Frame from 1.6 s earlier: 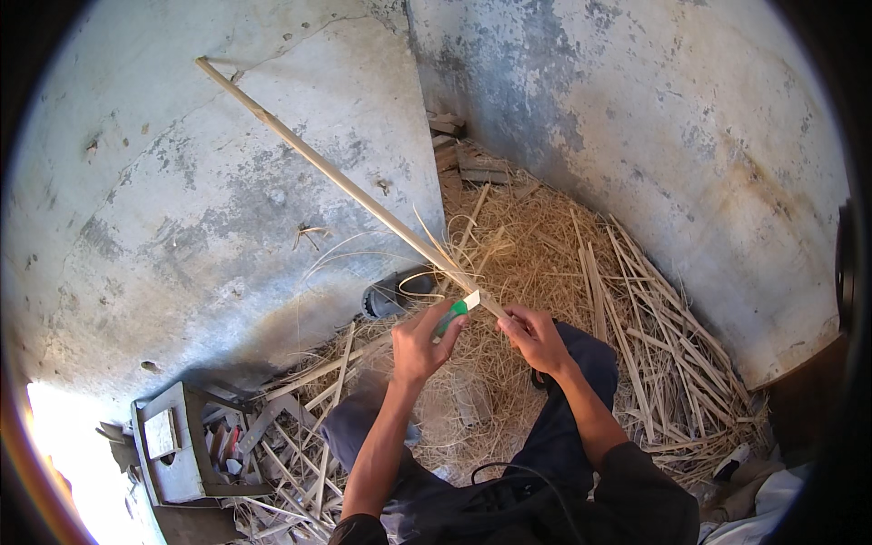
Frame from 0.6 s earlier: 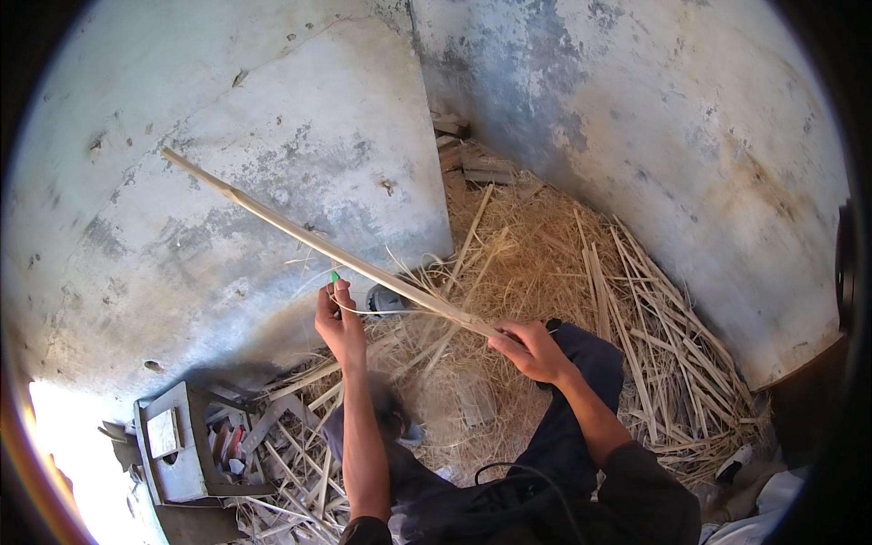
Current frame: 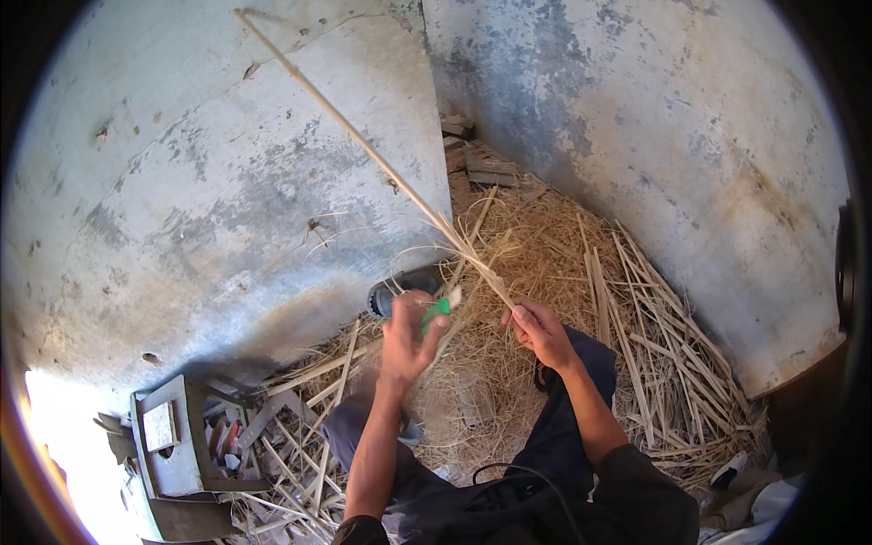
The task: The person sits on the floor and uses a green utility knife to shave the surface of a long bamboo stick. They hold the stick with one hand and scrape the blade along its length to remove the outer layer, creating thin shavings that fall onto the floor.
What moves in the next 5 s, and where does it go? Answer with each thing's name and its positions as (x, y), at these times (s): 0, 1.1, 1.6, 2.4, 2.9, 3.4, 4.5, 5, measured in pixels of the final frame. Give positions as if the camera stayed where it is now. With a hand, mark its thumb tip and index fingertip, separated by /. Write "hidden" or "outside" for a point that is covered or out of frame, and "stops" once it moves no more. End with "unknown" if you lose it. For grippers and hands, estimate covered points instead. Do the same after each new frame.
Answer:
long bamboo stick: (392, 174) (372, 216) (376, 217) (358, 226) (384, 188) (368, 219) (371, 222) (361, 228)
green utility knife: (439, 309) (462, 304) (460, 301) (380, 286) (444, 311) (462, 311) (444, 295) (318, 278)
left hand: (442, 315)/(421, 290) (466, 312)/(451, 299) (463, 311)/(449, 295) (383, 292)/(365, 282) (447, 318)/(440, 303) (466, 319)/(456, 307) (439, 297)/(428, 288) (321, 279)/(322, 289)
right hand: (517, 307)/(504, 323) (504, 318)/(499, 332) (505, 318)/(500, 331) (506, 326)/(501, 340) (517, 311)/(509, 329) (504, 324)/(499, 332) stops

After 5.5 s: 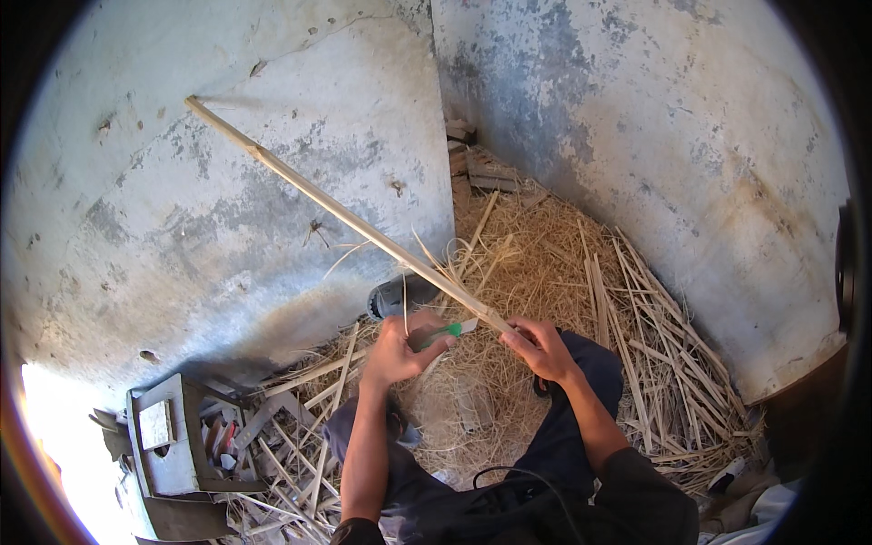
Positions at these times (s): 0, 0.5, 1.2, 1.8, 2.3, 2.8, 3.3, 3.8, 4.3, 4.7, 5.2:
long bamboo stick: (362, 228) (356, 254) (355, 250) (358, 247) (353, 248) (356, 248) (358, 247) (353, 256) (355, 253) (352, 266) (429, 153)
green utility knife: (451, 330) (402, 293) (385, 289) (394, 292) (327, 279) (411, 300) (382, 280) (334, 309) (349, 309) (272, 316) (331, 302)
left hand: (451, 338)/(446, 327) (407, 300)/(401, 297) (389, 295)/(380, 291) (395, 297)/(383, 292) (331, 281)/(327, 290) (416, 305)/(403, 296) (380, 286)/(370, 285) (356, 295)/(331, 283) (360, 288)/(364, 303) (282, 305)/(292, 310) (356, 293)/(344, 281)
right hand: (505, 335)/(502, 339) (499, 343)/(496, 345) (500, 342)/(497, 343) (501, 341)/(497, 344) (503, 341)/(497, 348) (510, 333)/(501, 357) (510, 331)/(501, 353) (503, 336)/(497, 354) (504, 337)/(497, 353) (505, 341)/(502, 355) (538, 310)/(522, 317)

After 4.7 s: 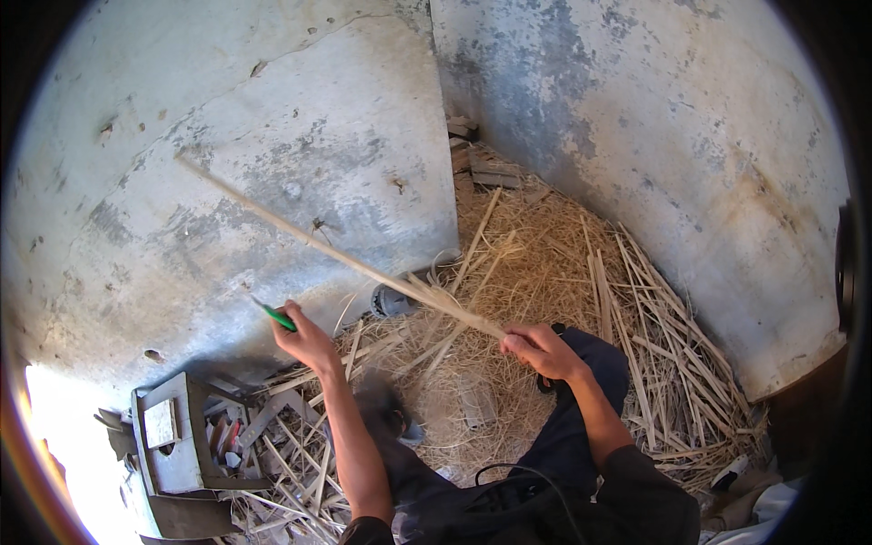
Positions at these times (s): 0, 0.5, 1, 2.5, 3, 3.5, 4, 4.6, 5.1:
long bamboo stick: (354, 263) (429, 150) (371, 222) (402, 163) (384, 187) (384, 199) (382, 205) (387, 204) (367, 245)
green utility knife: (275, 313) (334, 300) (403, 297) (468, 333) (462, 319) (462, 316) (466, 314) (464, 306) (360, 285)
left hand: (285, 303)/(295, 307) (359, 290)/(347, 278) (438, 297)/(436, 277) (483, 344)/(472, 332) (467, 328)/(460, 312) (471, 325)/(462, 308) (475, 324)/(464, 307) (468, 313)/(459, 293) (364, 282)/(363, 287)
right hand: (507, 337)/(504, 351) (539, 305)/(524, 313) (503, 332)/(498, 323) (522, 323)/(510, 295) (515, 326)/(503, 304) (514, 328)/(509, 311) (508, 327)/(502, 310) (510, 325)/(507, 304) (498, 338)/(494, 316)

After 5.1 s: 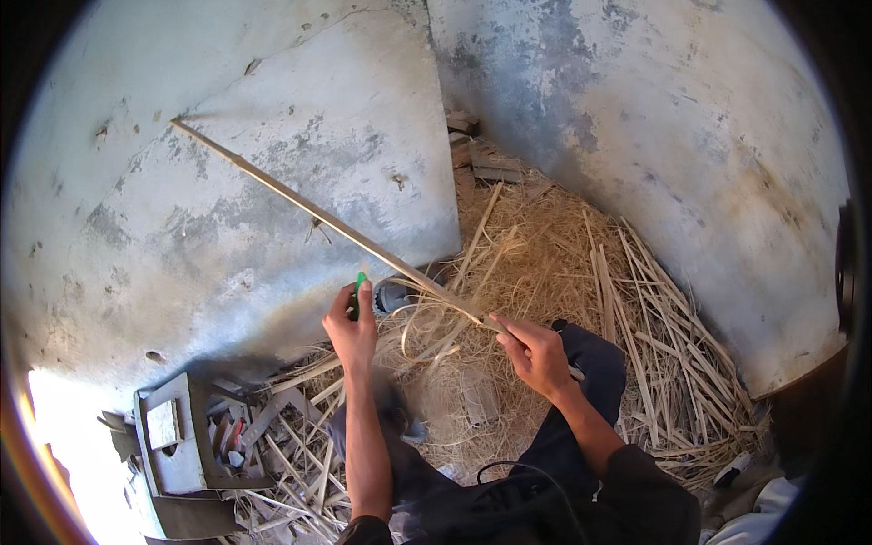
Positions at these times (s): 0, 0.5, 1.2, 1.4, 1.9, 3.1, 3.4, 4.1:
long bamboo stick: (365, 244) (367, 240) (371, 237) (372, 236) (375, 234) (379, 247) (376, 246) (386, 241)
green utility knife: (360, 285) (458, 328) (461, 313) (462, 310) (459, 304) (376, 268) (375, 269) (261, 273)
left hand: (364, 282)/(363, 286) (463, 340)/(456, 322) (469, 320)/(457, 303) (468, 320)/(456, 301) (462, 312)/(452, 299) (379, 273)/(368, 264) (378, 274)/(367, 266) (269, 273)/(272, 275)
right hand: (500, 338)/(496, 315) (505, 331)/(506, 313) (506, 325)/(508, 314) (508, 324)/(509, 311) (508, 323)/(508, 310) (504, 331)/(504, 318) (505, 330)/(503, 317) (518, 327)/(518, 315)

